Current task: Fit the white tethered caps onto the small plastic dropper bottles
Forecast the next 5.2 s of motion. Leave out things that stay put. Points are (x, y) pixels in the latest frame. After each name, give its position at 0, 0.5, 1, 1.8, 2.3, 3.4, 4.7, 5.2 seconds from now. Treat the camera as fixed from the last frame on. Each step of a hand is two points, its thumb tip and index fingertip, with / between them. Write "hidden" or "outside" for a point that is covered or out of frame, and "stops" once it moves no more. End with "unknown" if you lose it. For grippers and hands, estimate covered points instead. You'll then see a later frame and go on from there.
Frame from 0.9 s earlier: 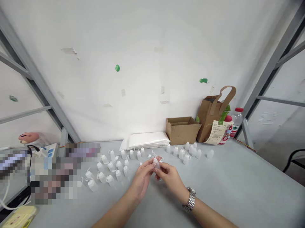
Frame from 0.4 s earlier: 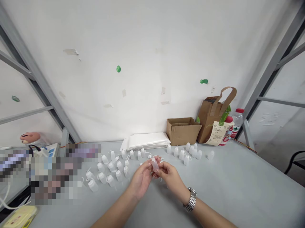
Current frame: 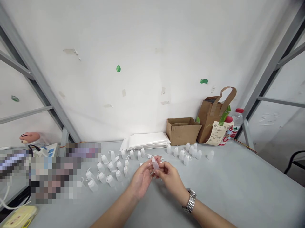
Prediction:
left hand: (151, 162)/(158, 156) (152, 163)/(157, 158) (153, 163)/(159, 160) (155, 162)/(157, 156) (154, 162)/(158, 155) (155, 168)/(159, 156) (154, 164)/(159, 163) (153, 162)/(156, 156)

